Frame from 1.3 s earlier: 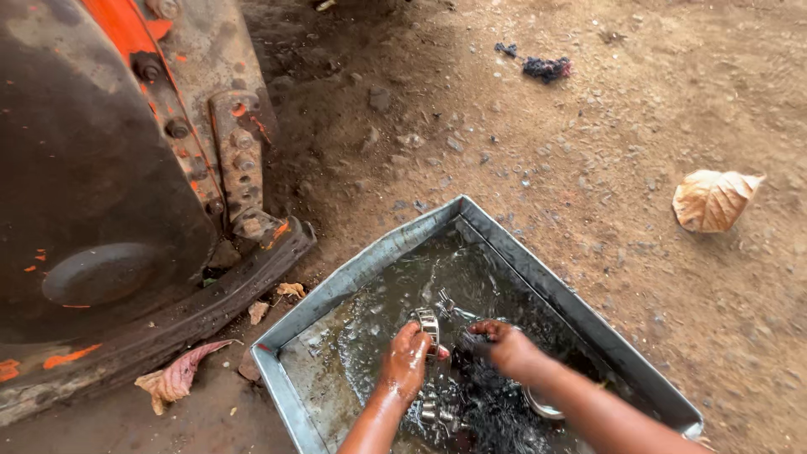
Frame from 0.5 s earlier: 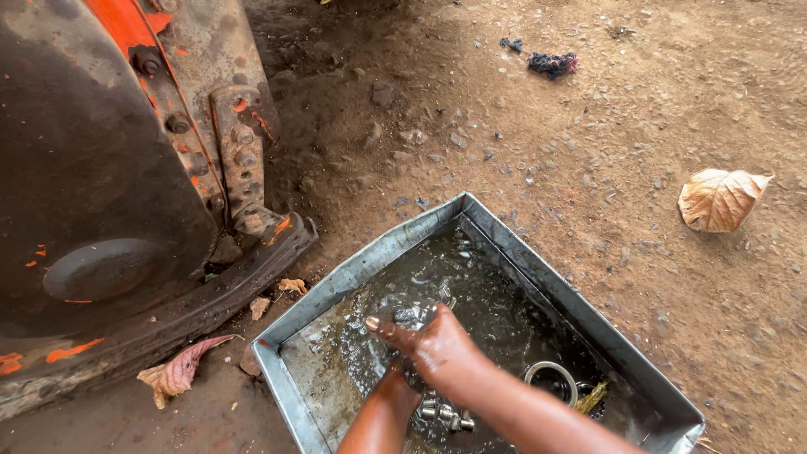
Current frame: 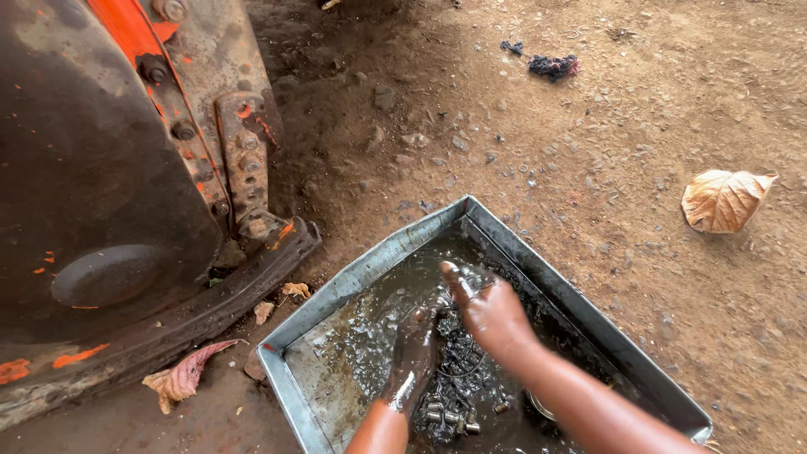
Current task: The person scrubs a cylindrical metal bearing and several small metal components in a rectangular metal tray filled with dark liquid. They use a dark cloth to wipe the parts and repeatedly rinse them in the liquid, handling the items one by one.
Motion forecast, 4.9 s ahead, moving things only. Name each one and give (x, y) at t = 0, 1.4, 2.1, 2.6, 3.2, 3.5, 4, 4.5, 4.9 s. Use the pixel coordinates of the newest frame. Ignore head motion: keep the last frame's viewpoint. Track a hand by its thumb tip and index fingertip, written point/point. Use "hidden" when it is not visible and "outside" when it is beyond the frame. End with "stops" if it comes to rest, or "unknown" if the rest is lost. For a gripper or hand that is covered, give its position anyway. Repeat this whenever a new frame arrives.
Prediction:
slotted metal bearing cage: (456, 359) (445, 313) (443, 317) (421, 305) (420, 310) (430, 317) (428, 330) (441, 323) (446, 327)
dark wet cloth: (459, 330) (499, 282) (512, 277) (493, 288) (497, 268) (506, 273) (436, 309) (449, 294) (456, 287)
left hand: (435, 314)/(440, 322) (456, 320)/(444, 315) (451, 326)/(442, 328) (431, 314)/(421, 315) (425, 312)/(415, 314) (433, 316)/(422, 322) (442, 338)/(439, 320) (451, 333)/(443, 322) (440, 311)/(435, 316)
right hand: (443, 278)/(457, 307) (503, 276)/(491, 266) (506, 259)/(504, 252) (494, 232)/(487, 267) (500, 234)/(489, 243) (510, 240)/(503, 263) (440, 326)/(426, 305) (452, 288)/(445, 282) (464, 289)/(451, 266)

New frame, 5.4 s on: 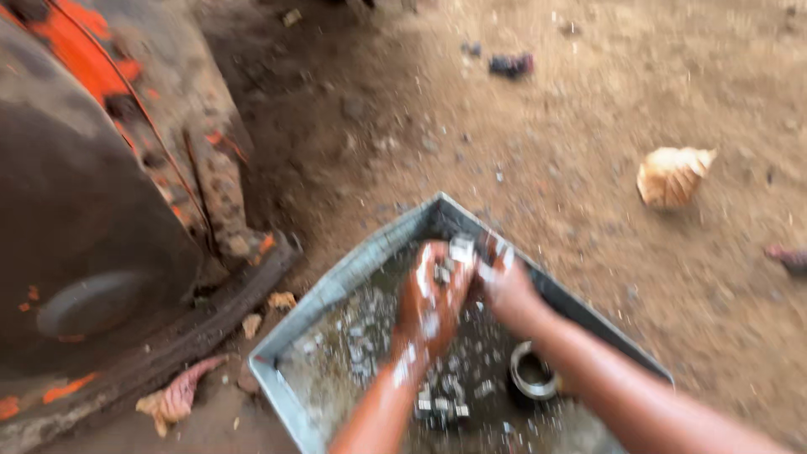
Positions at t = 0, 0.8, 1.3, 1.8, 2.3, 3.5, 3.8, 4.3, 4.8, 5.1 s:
slotted metal bearing cage: (455, 259) (468, 267) (478, 242) (452, 240) (438, 266) (442, 269) (430, 251) (418, 243) (409, 284) (425, 264)
dark wet cloth: (478, 275) (502, 237) (506, 217) (488, 207) (465, 230) (440, 225) (446, 229) (448, 258) (435, 254) (436, 279)
left hand: (465, 265)/(455, 259) (497, 217)/(492, 235) (489, 206)/(489, 215) (460, 210)/(427, 188) (457, 214)/(459, 239) (457, 229)/(443, 244) (449, 252)/(429, 253) (439, 244)/(401, 238) (410, 238)/(420, 268) (427, 251)/(421, 272)
right hand: (470, 256)/(467, 243) (485, 247)/(503, 217) (487, 222)/(504, 195) (480, 222)/(498, 219) (452, 235)/(456, 207) (447, 234)/(441, 208) (439, 245)/(446, 206) (429, 270)/(443, 276) (460, 286)/(437, 248) (440, 318)/(433, 287)

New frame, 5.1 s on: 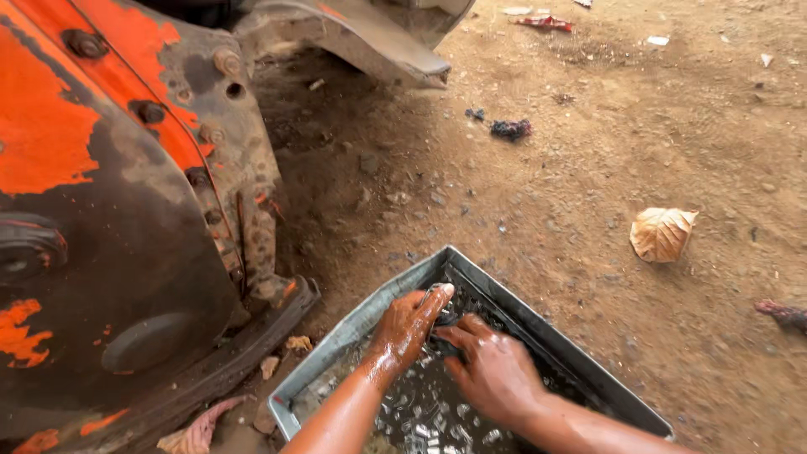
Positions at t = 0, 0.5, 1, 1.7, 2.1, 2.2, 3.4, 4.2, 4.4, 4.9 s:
slotted metal bearing cage: (439, 306) (431, 299) (426, 340) (428, 351) (439, 345) (450, 356) (442, 342) (435, 344) (425, 340) (436, 316)
dark wet cloth: (449, 320) (451, 304) (441, 303) (458, 373) (466, 312) (464, 321) (455, 334) (451, 347) (441, 345) (445, 357)
left hand: (440, 295)/(434, 314) (433, 293)/(443, 284) (418, 289)/(438, 329) (428, 303)/(432, 351) (433, 293)/(446, 333) (442, 303)/(457, 347) (443, 301)/(449, 331) (448, 307)/(433, 334) (428, 302)/(433, 329) (431, 321)/(437, 296)
right hand: (454, 358)/(446, 328) (460, 347)/(447, 309) (448, 335)/(447, 308) (464, 345)/(456, 356) (457, 321)/(463, 302) (450, 327)/(455, 298) (452, 347)/(449, 316) (438, 363)/(438, 329) (446, 356)/(439, 337) (440, 336)/(434, 340)

